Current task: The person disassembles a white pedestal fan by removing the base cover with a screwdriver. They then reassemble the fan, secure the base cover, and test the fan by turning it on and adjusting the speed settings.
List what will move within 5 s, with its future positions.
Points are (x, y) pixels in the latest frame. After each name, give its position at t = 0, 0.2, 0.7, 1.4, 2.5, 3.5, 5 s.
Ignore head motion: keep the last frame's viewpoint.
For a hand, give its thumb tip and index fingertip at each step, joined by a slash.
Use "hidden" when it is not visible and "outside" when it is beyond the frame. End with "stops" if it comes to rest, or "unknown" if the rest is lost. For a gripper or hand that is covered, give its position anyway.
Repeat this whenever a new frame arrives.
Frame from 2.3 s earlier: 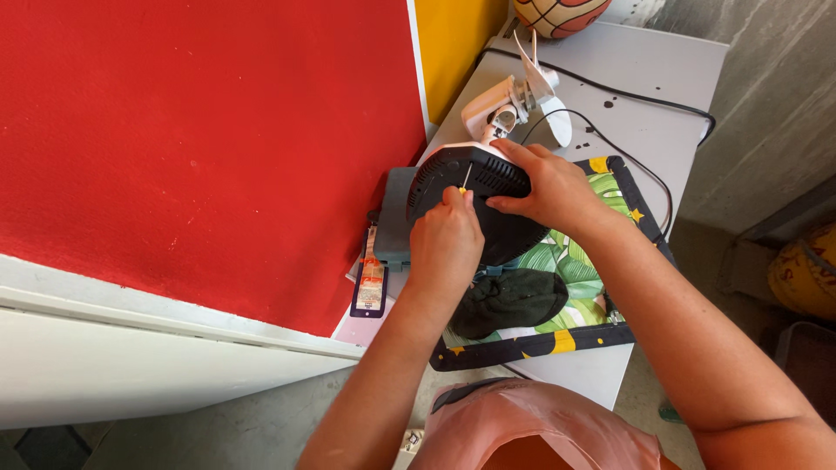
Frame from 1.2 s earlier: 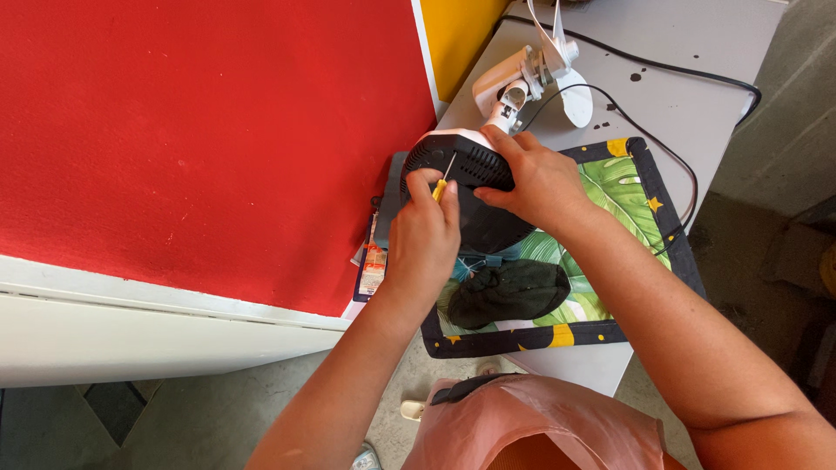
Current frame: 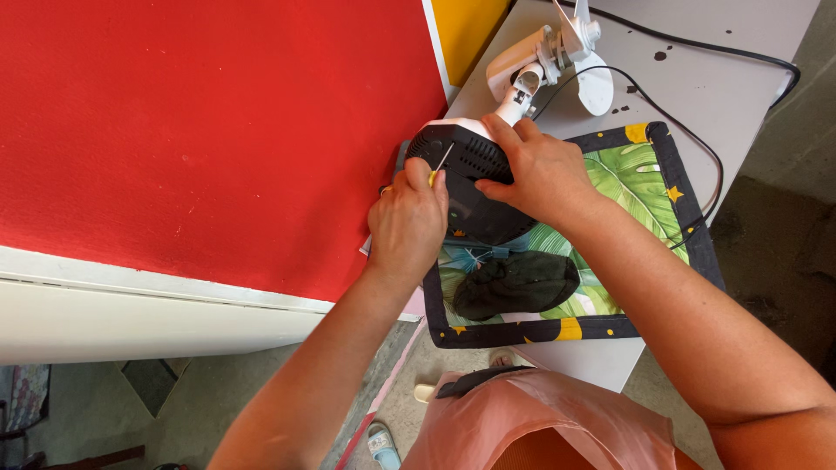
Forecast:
yellow-handled screwdriver: (435, 174) (439, 170) (432, 176) (436, 169) (437, 159) (438, 155) (431, 163)
left hand: (444, 174)/(421, 184) (448, 179)/(427, 191) (422, 168)/(437, 189) (440, 180)/(423, 171) (420, 187)/(422, 164) (417, 191)/(424, 157) (436, 160)/(434, 162)

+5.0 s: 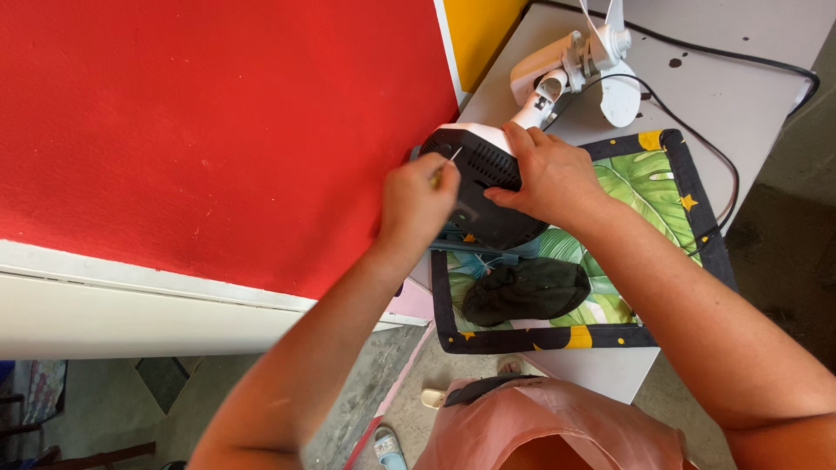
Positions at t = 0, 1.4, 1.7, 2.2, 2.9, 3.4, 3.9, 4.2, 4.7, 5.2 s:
white electric fan: (508, 129) (511, 130) (506, 131) (505, 131) (517, 136) stops
yellow-handled screwdriver: (444, 167) (445, 166) (440, 180) (450, 159) (447, 169) (515, 215) (522, 203) (528, 200) (521, 205) (526, 199)
left hand: (450, 164)/(448, 166) (452, 164)/(454, 165) (445, 162)/(468, 172) (451, 158)/(454, 184) (441, 176)/(448, 176) (518, 219)/(519, 212) (525, 207)/(521, 209) (525, 220)/(520, 204) (515, 209)/(538, 220) (528, 215)/(518, 221)
right hand: (491, 200)/(510, 127) (490, 201)/(507, 129) (487, 202)/(505, 130) (490, 201)/(509, 128) (513, 218)/(540, 155) (516, 216)/(545, 154) stops

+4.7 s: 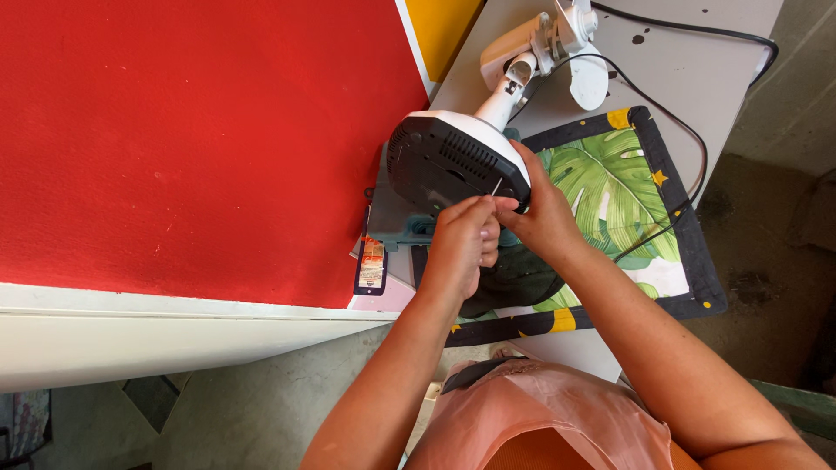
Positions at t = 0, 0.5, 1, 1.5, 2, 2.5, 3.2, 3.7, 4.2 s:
left hand: (487, 201)/(511, 210) (500, 206)/(492, 213) (499, 198)/(503, 199) (494, 197)/(504, 197) (499, 193)/(496, 200) (487, 192)/(500, 202) (495, 215)/(484, 202) (496, 196)/(520, 190) (494, 195)/(498, 193)

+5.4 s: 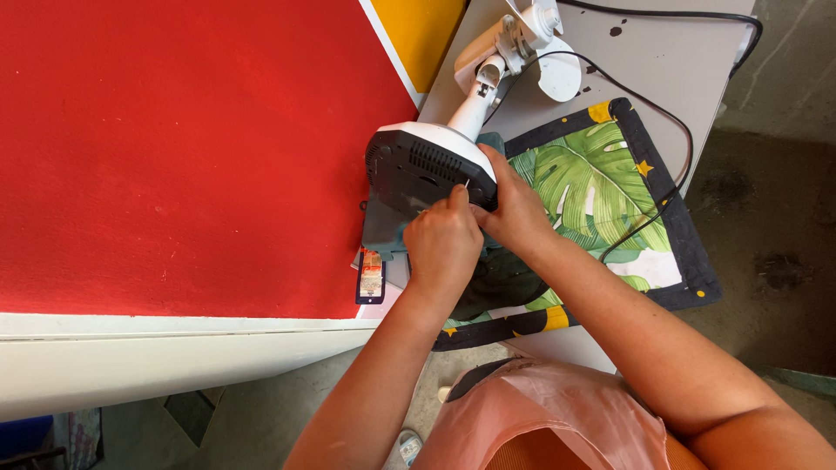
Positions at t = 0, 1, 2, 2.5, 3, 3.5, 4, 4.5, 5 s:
white electric fan: (461, 129) (436, 130) (488, 106) (534, 118) (486, 161) (513, 190) (519, 93) (555, 58) (563, 52)
yellow-handled screwdriver: (465, 187) (536, 264) (534, 256) stops
black power cord: (657, 107) (657, 107) (657, 107) (657, 107) (657, 107) (657, 107) (657, 107) (657, 107) (495, 63)
left hand: (465, 205)/(460, 192) (509, 277)/(506, 261) (395, 165)/(404, 154) (446, 168)/(451, 145) (485, 237)/(449, 179) (517, 267)/(484, 213) (526, 229)/(516, 179) (523, 184)/(506, 160) (511, 156)/(497, 136)
right hand: (467, 211)/(484, 145) (515, 216)/(517, 185) (581, 87)/(564, 79) (630, 128)/(613, 109) (587, 201)/(576, 165) (515, 185)/(524, 185) (523, 138)/(512, 109) (547, 102)/(524, 79) (557, 71)/(535, 70)

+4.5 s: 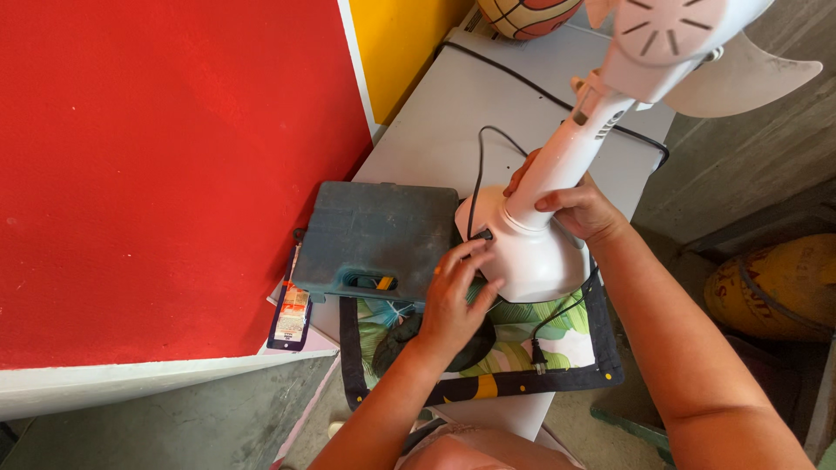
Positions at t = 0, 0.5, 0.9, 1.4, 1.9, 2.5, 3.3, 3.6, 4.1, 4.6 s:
white electric fan: (562, 163) (569, 160) (579, 157) (557, 157) (566, 153) (569, 154) (562, 158) (563, 159) (570, 162) (563, 159)
black power cord: (490, 128) (496, 138) (506, 137) (512, 154) (438, 155) (454, 164) (480, 165) (478, 165) (485, 159) (645, 228)
left hand: (501, 284)/(491, 255) (494, 248)/(485, 223) (520, 252)/(510, 231) (507, 241)/(498, 234) (397, 234)/(391, 230) (507, 252)/(506, 239) (514, 255)/(522, 254) (513, 256)/(515, 260) (528, 244)/(513, 237) (578, 145)/(535, 99)
right hand: (545, 207)/(526, 171) (562, 180)/(537, 165) (569, 179)/(546, 162) (532, 180)/(539, 157) (545, 176)/(541, 162) (546, 180)/(540, 169) (536, 182)/(537, 166) (537, 186)/(537, 172) (541, 196)/(541, 176) (520, 214)/(525, 175)

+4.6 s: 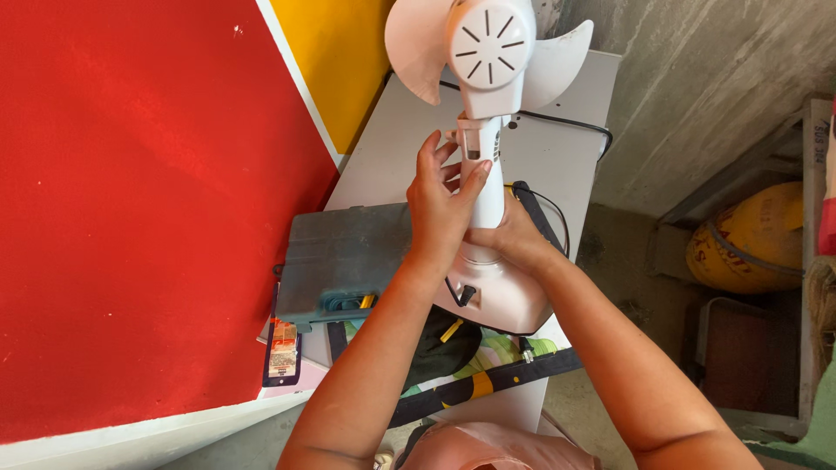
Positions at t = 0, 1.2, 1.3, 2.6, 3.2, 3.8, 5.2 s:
white electric fan: (486, 176) (470, 171) (469, 171) (476, 178) (493, 184) (492, 192) (494, 191)
left hand: (488, 164)/(443, 131) (474, 161)/(457, 138) (470, 158)/(446, 133) (507, 193)/(449, 149) (495, 182)/(482, 146) (483, 176)/(478, 128) (491, 168)/(481, 136)
right hand: (461, 234)/(461, 197) (456, 227)/(479, 185) (455, 225)/(480, 186) (492, 188)/(466, 174) (522, 281)/(539, 252) (500, 294)/(488, 265) (494, 280)/(491, 254)

